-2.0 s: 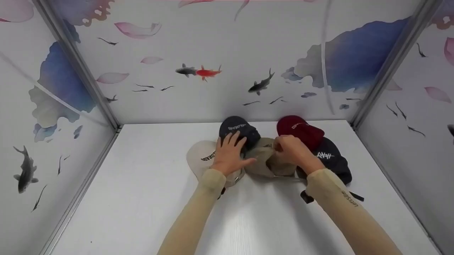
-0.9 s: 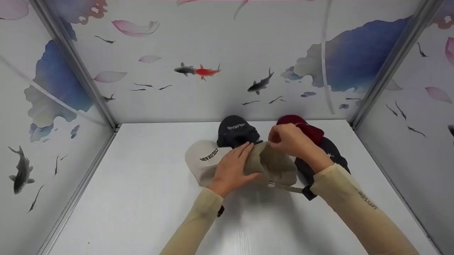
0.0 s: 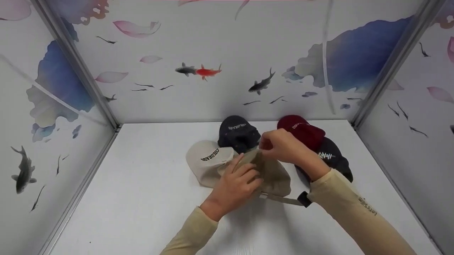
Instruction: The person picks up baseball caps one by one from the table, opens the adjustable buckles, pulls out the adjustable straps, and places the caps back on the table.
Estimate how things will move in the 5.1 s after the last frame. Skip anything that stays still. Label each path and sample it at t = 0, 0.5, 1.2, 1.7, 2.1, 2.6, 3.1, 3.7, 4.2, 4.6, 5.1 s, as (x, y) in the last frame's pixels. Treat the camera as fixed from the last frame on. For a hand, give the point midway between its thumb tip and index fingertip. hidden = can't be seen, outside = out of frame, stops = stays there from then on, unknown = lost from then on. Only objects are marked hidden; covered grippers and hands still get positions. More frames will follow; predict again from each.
khaki baseball cap: (267, 173) (262, 175) (256, 169) (249, 165) stops
left hand: (261, 181) (256, 178) (253, 170) (261, 180) (260, 179) (256, 180) (255, 180) (255, 180) (252, 180) (252, 179) (255, 175)
right hand: (266, 152) (264, 156) (266, 183) (265, 181) (264, 179) (261, 179) (261, 180) (260, 180) (262, 180) stops

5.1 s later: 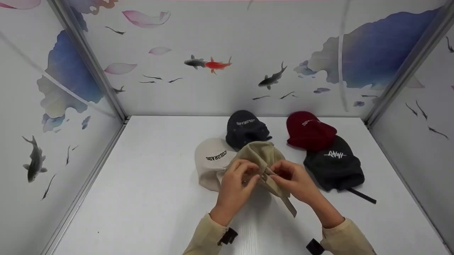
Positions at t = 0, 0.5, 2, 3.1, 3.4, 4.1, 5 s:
khaki baseball cap: (259, 161) (259, 163) (259, 174) (260, 179) (262, 181) (264, 191) (262, 198)
left hand: (264, 173) (262, 173) (241, 173) (240, 177) (244, 183) (266, 172) (273, 172)
right hand: (272, 175) (270, 177) (273, 189) (286, 198) (288, 200) (287, 203) (290, 207)

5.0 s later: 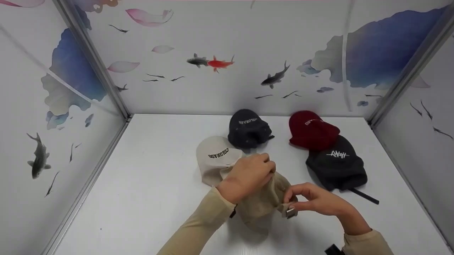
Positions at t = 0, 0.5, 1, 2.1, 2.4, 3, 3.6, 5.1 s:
khaki baseball cap: (264, 197) (266, 199) (269, 208) (282, 171) (281, 164) (282, 159) stops
cream Colorado baseball cap: (219, 159) (219, 159) (219, 159) (223, 162) (223, 162) (228, 171) (235, 183) (236, 182)
left hand: (275, 171) (276, 173) (274, 177) (234, 164) (235, 166) (232, 161) (237, 158) (240, 156)
right hand: (291, 206) (289, 194) (279, 184) (295, 166) (292, 159) (288, 170) (258, 195) (264, 197)

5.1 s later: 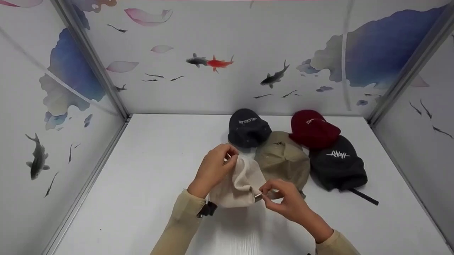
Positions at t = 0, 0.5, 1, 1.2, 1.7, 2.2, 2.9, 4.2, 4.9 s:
cream Colorado baseball cap: (237, 181) (238, 174) (243, 167) (244, 167) (246, 168) (248, 170) (250, 175) (252, 179) (253, 178)
left hand: (240, 156) (253, 186) (256, 187) (257, 186) (253, 187) (252, 187) (254, 189) (252, 192) (255, 189)
right hand: (265, 196) (264, 188) (266, 184) (266, 186) (266, 188) (266, 187) (264, 191) (257, 195) (260, 193)

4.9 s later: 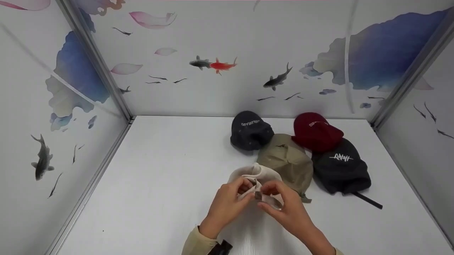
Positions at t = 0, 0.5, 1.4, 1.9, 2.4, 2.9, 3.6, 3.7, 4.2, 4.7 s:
cream Colorado baseball cap: (255, 181) (256, 178) (251, 172) (246, 176) (247, 184) (250, 206) (234, 210) (231, 207) (227, 194) (212, 168)
left hand: (257, 192) (259, 190) (252, 189) (231, 187) (229, 190) (234, 203) (207, 228) (206, 230) (206, 231) (212, 230)
right hand: (262, 196) (266, 193) (268, 194) (279, 198) (285, 199) (250, 190) (235, 205) (233, 201) (236, 191) (226, 168)

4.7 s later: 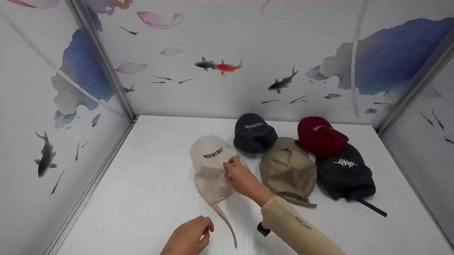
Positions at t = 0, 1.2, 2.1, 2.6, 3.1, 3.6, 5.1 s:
black baseball cap with white logo: (345, 172) (343, 172) (343, 180) (337, 178) (313, 187) (294, 201) (268, 195)
left hand: (214, 233) (221, 235) (228, 234) (247, 229) (272, 205) (278, 196) (257, 184)
right hand: (229, 171) (345, 173) (348, 174) (357, 159) (328, 165) (301, 172) (272, 216)

